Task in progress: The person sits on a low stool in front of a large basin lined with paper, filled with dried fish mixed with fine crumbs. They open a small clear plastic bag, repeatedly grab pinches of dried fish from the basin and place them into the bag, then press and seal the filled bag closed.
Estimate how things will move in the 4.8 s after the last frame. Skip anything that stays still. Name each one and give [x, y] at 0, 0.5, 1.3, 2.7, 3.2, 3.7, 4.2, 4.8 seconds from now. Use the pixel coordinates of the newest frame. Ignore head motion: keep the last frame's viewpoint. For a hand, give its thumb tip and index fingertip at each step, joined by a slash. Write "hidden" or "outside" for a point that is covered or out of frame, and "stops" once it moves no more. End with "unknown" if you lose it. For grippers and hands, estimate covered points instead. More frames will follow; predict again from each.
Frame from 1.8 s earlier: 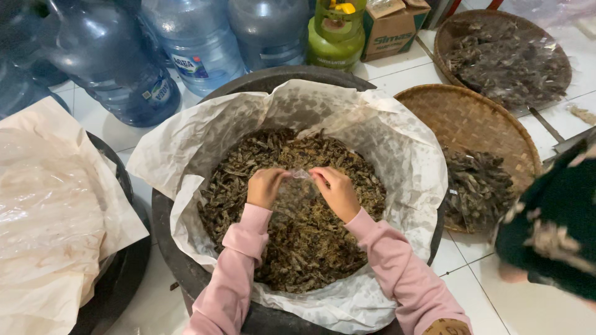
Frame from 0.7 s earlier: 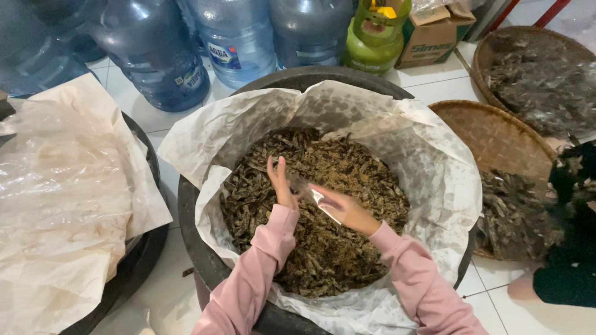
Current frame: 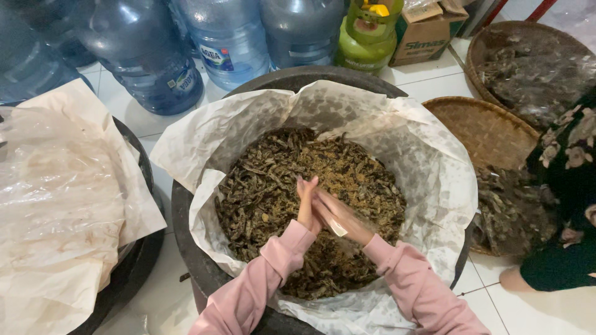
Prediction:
small clear plastic bag: [337, 214] [327, 201] [320, 191] [235, 161] [230, 163] [244, 163] [281, 163] [276, 163]
left hand: [316, 179]/[308, 178] [312, 177]/[302, 167] [318, 180]/[297, 163] [210, 161]/[234, 153] [203, 161]/[223, 153] [212, 157]/[232, 149] [246, 153]/[257, 148] [241, 152]/[254, 156]
right hand: [314, 200]/[307, 183] [313, 205]/[312, 176] [312, 206]/[313, 175] [282, 187]/[280, 178] [256, 170]/[255, 161] [274, 183]/[265, 176] [327, 178]/[324, 170] [343, 172]/[340, 165]

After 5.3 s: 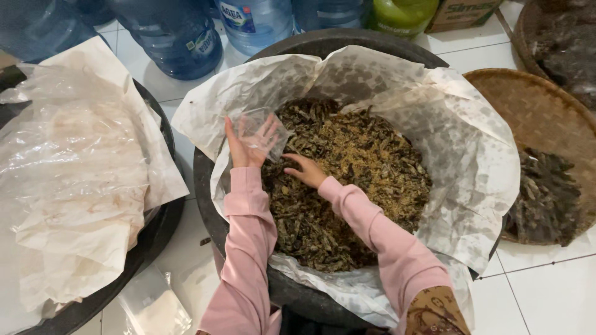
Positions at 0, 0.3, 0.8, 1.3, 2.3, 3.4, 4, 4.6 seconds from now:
small clear plastic bag: [261, 134] [266, 135] [269, 132] [288, 134] [301, 146] [322, 160] [326, 163] [297, 147]
small dried fish piece: hidden hidden [292, 173] [338, 140] [339, 145] [314, 153] [319, 151] [298, 141]
left hand: [223, 121]/[243, 114] [228, 119]/[247, 112] [231, 118]/[248, 114] [252, 116]/[261, 114] [277, 120]/[283, 127] [290, 135]/[305, 121] [291, 141]/[307, 129] [259, 140]/[280, 129]
right hand: [283, 170]/[282, 154] [272, 177]/[271, 160] [290, 176]/[291, 167] [361, 156]/[354, 145] [357, 155]/[351, 144] [331, 182]/[327, 161] [333, 183]/[327, 168] [380, 155]/[376, 153]

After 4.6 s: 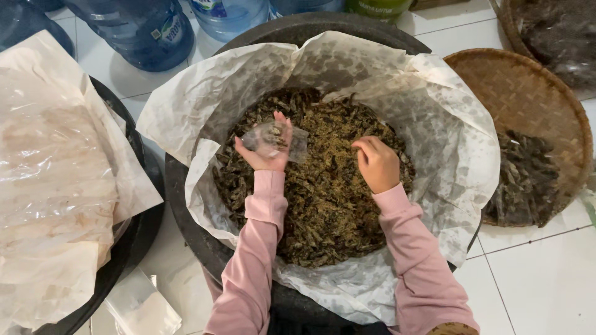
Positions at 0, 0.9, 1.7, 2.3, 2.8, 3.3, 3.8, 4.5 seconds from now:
small clear plastic bag: [276, 142] [266, 148] [269, 147] [270, 149] [275, 139] [278, 137] [285, 143] [287, 150]
broad dried fish piece: hidden hidden [297, 94] [301, 94] [313, 97] [286, 135] [276, 139] [282, 142]
left hand: [235, 138]/[257, 125] [228, 144]/[256, 124] [231, 144]/[252, 131] [232, 146]/[254, 129] [231, 144]/[254, 129] [230, 132]/[241, 115] [245, 131]/[259, 106] [238, 134]/[262, 121]
right hand: [360, 149]/[356, 147] [297, 89]/[286, 71] [289, 98]/[290, 85] [299, 103]/[297, 90] [330, 111]/[338, 92] [307, 152]/[312, 138] [289, 167]/[285, 155] [378, 130]/[365, 122]

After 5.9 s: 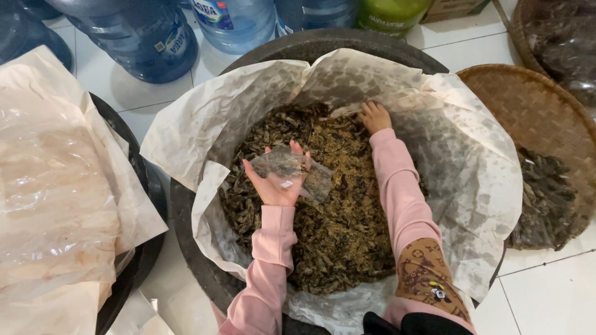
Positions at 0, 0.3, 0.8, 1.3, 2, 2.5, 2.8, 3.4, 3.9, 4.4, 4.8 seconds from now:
small dried fish piece: hidden hidden [382, 133] [341, 181] [300, 160] [294, 162] [294, 162] [292, 168] hidden hidden hidden
left hand: [243, 160]/[268, 148] [244, 160]/[269, 148] [245, 159]/[270, 146] [247, 158]/[268, 142] [258, 152]/[272, 132] [261, 151]/[274, 137] [261, 151]/[276, 135] [258, 152]/[278, 135] [265, 152]/[283, 128] [253, 155]/[274, 140] [239, 158]/[264, 144]
right hand: [362, 114]/[356, 107] [370, 119]/[367, 118] [372, 133]/[377, 126] [356, 194]/[351, 173] [312, 171]/[318, 153] [314, 165]/[320, 154] [319, 173]/[311, 152] [319, 182]/[318, 170] [306, 188]/[307, 181] [356, 193]/[349, 201] [338, 197]/[331, 200]

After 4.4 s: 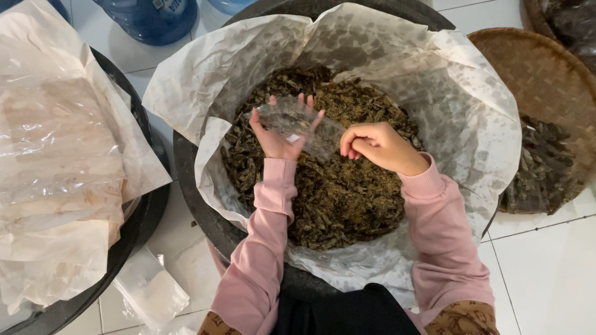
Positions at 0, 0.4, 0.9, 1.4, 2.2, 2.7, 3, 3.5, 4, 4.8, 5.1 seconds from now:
small clear plastic bag: [296, 125] [286, 125] [272, 124] [273, 124] [273, 124] [272, 123] [277, 121] [285, 124] [290, 118] stops
long pale dried fish piece: hidden hidden hidden hidden hidden [292, 162] [331, 150] [292, 134] [289, 119] hidden hidden
left hand: [254, 109]/[274, 95] [240, 111]/[264, 99] [226, 115]/[250, 98] [226, 114]/[251, 98] [227, 114]/[252, 99] [226, 114]/[250, 99] [227, 114]/[249, 96] [244, 109]/[265, 88] [262, 105]/[280, 88] [259, 109]/[288, 90] [254, 109]/[275, 87]
right hand: [354, 145]/[347, 153] [337, 158]/[330, 161] [297, 184]/[296, 168] [293, 182]/[294, 175] [297, 171]/[295, 167] [292, 169]/[291, 161] [357, 147]/[351, 140] [309, 153]/[309, 133] [302, 144]/[306, 124] [297, 154]/[287, 140] [299, 150]/[296, 131]

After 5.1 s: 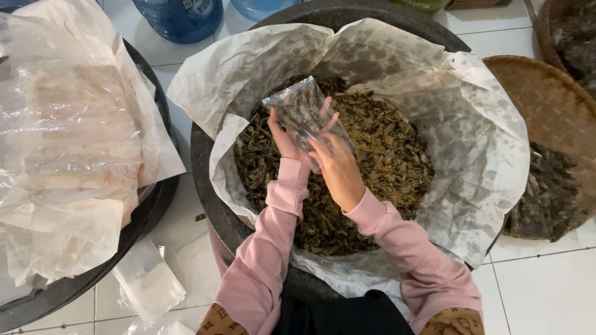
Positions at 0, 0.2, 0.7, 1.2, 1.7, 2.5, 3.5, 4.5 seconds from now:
small clear plastic bag: [304, 117] [308, 117] [317, 120] [313, 116] [319, 120] [304, 128] [314, 131] [329, 137]
left hand: [272, 110]/[294, 91] [276, 108]/[309, 89] [290, 112]/[312, 93] [289, 111]/[324, 97] [302, 117]/[329, 97] [280, 122]/[299, 105] [290, 120]/[310, 105] [292, 126]/[334, 111]
right hand: [312, 153]/[311, 134] [312, 151]/[309, 134] [322, 151]/[314, 136] [313, 149]/[321, 132] [318, 147]/[331, 143] [321, 163]/[317, 146] [371, 121]/[362, 126] [272, 156]/[269, 149]

